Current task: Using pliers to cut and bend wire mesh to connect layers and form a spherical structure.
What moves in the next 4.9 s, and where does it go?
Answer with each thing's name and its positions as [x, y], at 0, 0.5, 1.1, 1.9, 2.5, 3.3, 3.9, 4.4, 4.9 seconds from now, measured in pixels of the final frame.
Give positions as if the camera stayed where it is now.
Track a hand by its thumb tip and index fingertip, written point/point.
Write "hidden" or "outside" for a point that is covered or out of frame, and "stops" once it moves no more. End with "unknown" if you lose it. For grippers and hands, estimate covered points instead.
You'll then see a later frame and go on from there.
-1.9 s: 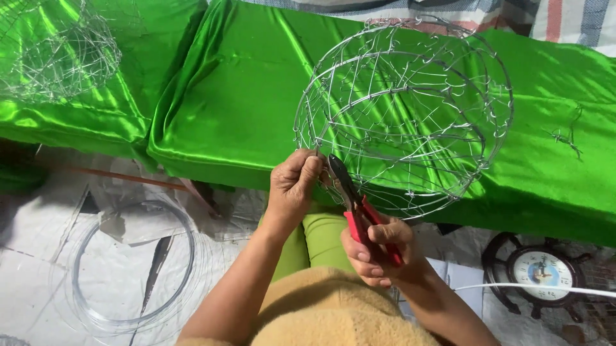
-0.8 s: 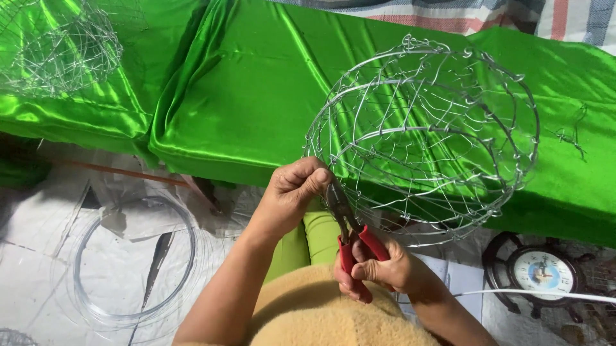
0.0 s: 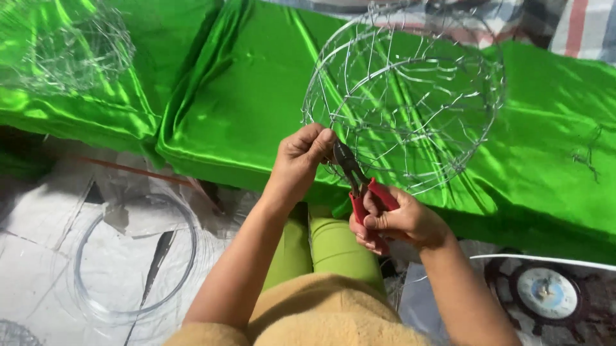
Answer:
large spherical wire mesh cage: [404, 99] [409, 110] [414, 112] [396, 109] [386, 100] [406, 110] [423, 117] [422, 114] [426, 119]
red-handled pliers: [363, 191] [365, 197] [381, 200] [403, 199] [372, 213] [379, 217] [383, 220] [389, 219] [388, 212]
left hand: [330, 133]/[333, 151] [334, 142]/[333, 160] [342, 146]/[338, 166] [334, 139]/[343, 155] [329, 145]/[342, 155] [337, 156]/[343, 170] [343, 164]/[344, 178] [350, 168]/[348, 181] [351, 167]/[348, 180]
right hand: [365, 224]/[375, 215] [366, 220]/[373, 224] [409, 220]/[392, 205] [423, 204]/[420, 203] [407, 253]/[376, 224] [419, 249]/[387, 230] [395, 245]/[394, 234] [400, 243]/[401, 237] [413, 232]/[399, 214]

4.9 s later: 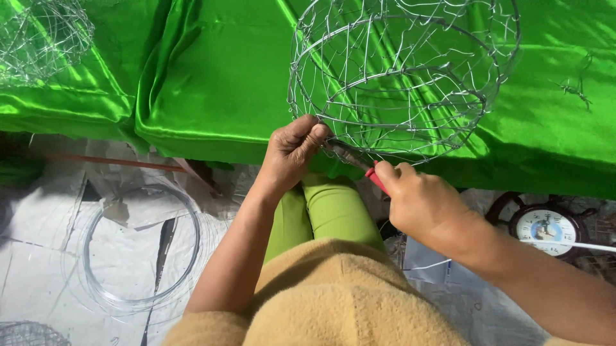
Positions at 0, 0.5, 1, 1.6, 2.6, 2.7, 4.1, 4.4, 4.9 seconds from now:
large spherical wire mesh cage: [402, 63] [380, 53] [396, 60] [422, 70] [346, 57] [345, 58] [373, 65] [385, 70] [339, 55]
red-handled pliers: [373, 173] [371, 189] [373, 194] [372, 202] [346, 194] [347, 194] [354, 194] [355, 196] [355, 204]
left hand: [327, 129]/[326, 144] [309, 114]/[322, 127] [324, 128]/[339, 133] [330, 132]/[336, 140] [295, 132]/[312, 137] [296, 135]/[311, 138] [310, 144]/[318, 141] [316, 144]/[322, 143] [299, 133]/[314, 135]
right hand: [401, 190]/[385, 173] [376, 222]/[370, 206] [419, 235]/[364, 197] [421, 245]/[358, 205] [383, 221]/[358, 183] [382, 220]/[358, 182] [361, 208]/[365, 200] [361, 211]/[368, 202] [364, 232]/[366, 217]

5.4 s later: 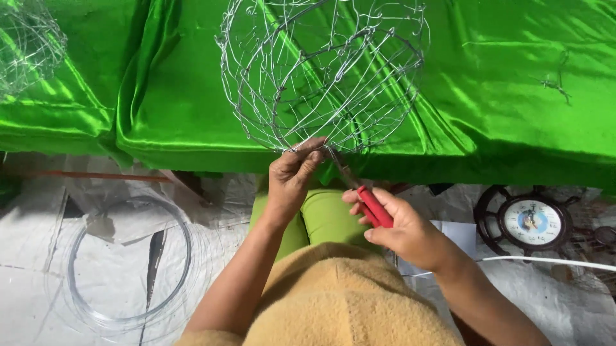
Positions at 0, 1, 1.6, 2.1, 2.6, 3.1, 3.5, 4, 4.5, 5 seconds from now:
large spherical wire mesh cage: [321, 58] [333, 70] [328, 57] [336, 50] [347, 57] [350, 56] [315, 46] [319, 52] stops
red-handled pliers: [362, 192] [385, 187] [357, 180] [356, 180] [354, 182] [359, 183] [367, 201] [364, 183] [361, 182] [355, 184]
left hand: [319, 156]/[323, 141] [350, 166]/[351, 161] [317, 146]/[330, 141] [313, 141]/[322, 136] [324, 147]/[325, 147] [331, 146]/[326, 145] [309, 132]/[310, 139] [316, 143]/[309, 133] [314, 142]/[312, 142] [311, 142]/[308, 142]
right hand: [363, 238]/[348, 198] [389, 219]/[387, 188] [356, 211]/[344, 188] [355, 223]/[346, 187] [347, 222]/[342, 186] [360, 226]/[350, 192] [389, 246]/[350, 199] [388, 222]/[355, 185] [395, 219]/[356, 180] [393, 212]/[362, 171]

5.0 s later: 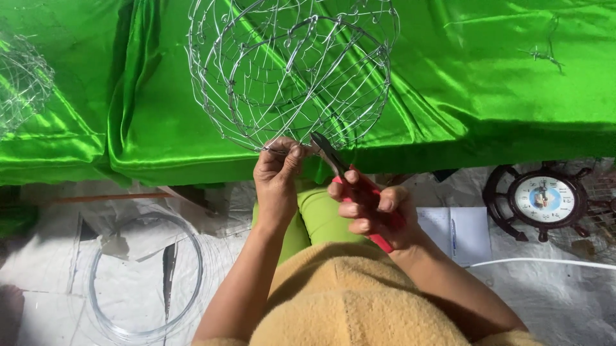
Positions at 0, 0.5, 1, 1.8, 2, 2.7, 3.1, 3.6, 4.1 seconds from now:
large spherical wire mesh cage: [293, 60] [294, 62] [300, 60] [298, 63] [300, 62] [309, 63] [313, 63] [314, 65] [314, 60]
red-handled pliers: [347, 185] [344, 189] [343, 189] [337, 190] [341, 191] [342, 197] stops
left hand: [299, 149]/[296, 150] [297, 149]/[293, 151] [298, 150]/[300, 145] [296, 148]/[303, 150] [298, 148]/[303, 148] [307, 151]/[307, 150] [301, 151]/[302, 148] [294, 144]/[300, 149] [308, 147]/[309, 151]
right hand: [389, 210]/[353, 172] [374, 205]/[360, 185] [359, 192]/[358, 189] [354, 189]/[353, 193] [361, 199]/[358, 194] [369, 216]/[361, 206] [366, 222]/[359, 203] [368, 212]/[357, 193] [367, 218]/[357, 197]

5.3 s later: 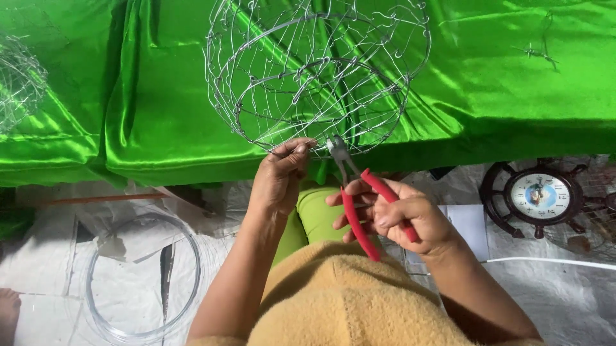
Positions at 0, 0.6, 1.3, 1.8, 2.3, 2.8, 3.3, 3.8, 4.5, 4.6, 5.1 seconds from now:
large spherical wire mesh cage: [317, 62] [314, 62] [278, 60] [276, 54] [286, 56] [280, 52] [273, 61] [273, 58] [308, 56] [307, 60] [311, 62]
red-handled pliers: [358, 187] [361, 188] [370, 150] [333, 124] [329, 133] [323, 143] [324, 143] [321, 140] [357, 169] [357, 170] [355, 163]
left hand: [305, 146]/[311, 138] [309, 149]/[316, 141] [292, 140]/[298, 134] [258, 169]/[256, 155] [288, 138]/[291, 120] [286, 129]/[294, 126] [281, 136]/[297, 127] [282, 132]/[293, 128] [299, 131]/[315, 121] [299, 135]/[314, 120] [300, 144]/[314, 138]
right hand: [387, 225]/[349, 191] [394, 218]/[355, 188] [352, 180]/[357, 164] [324, 158]/[320, 139] [320, 166]/[319, 149] [319, 180]/[314, 160] [320, 183]/[314, 158] [316, 184]/[314, 157] [381, 202]/[362, 175] [378, 201]/[357, 174] [372, 200]/[355, 173]

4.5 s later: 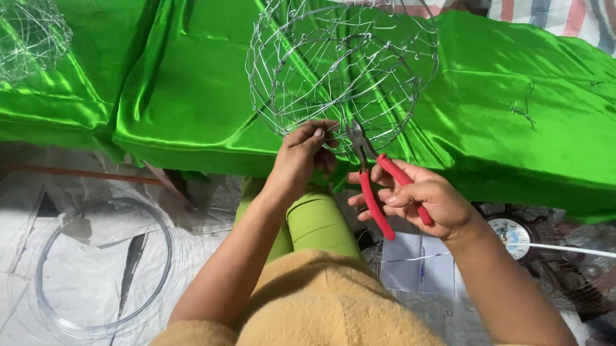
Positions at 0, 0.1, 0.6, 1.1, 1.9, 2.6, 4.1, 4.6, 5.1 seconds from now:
large spherical wire mesh cage: [342, 63] [340, 67] [340, 70] [333, 65] [326, 63] [327, 59] [341, 66] [341, 66] [357, 73]
red-handled pliers: [375, 170] [374, 171] [372, 166] [365, 181] [354, 174] [359, 172] [355, 177] [371, 182] [393, 184]
left hand: [319, 130]/[334, 124] [319, 134]/[333, 123] [315, 143]/[328, 140] [317, 143]/[330, 138] [314, 142]/[326, 135] [316, 143]/[327, 135] [314, 144]/[323, 135] [317, 145]/[326, 139] [334, 151]/[346, 147]
right hand: [394, 203]/[378, 177] [391, 202]/[373, 176] [384, 201]/[370, 175] [398, 208]/[362, 177] [377, 198]/[353, 160] [381, 190]/[356, 159] [380, 200]/[347, 171] [382, 216]/[355, 188] [398, 214]/[379, 194]

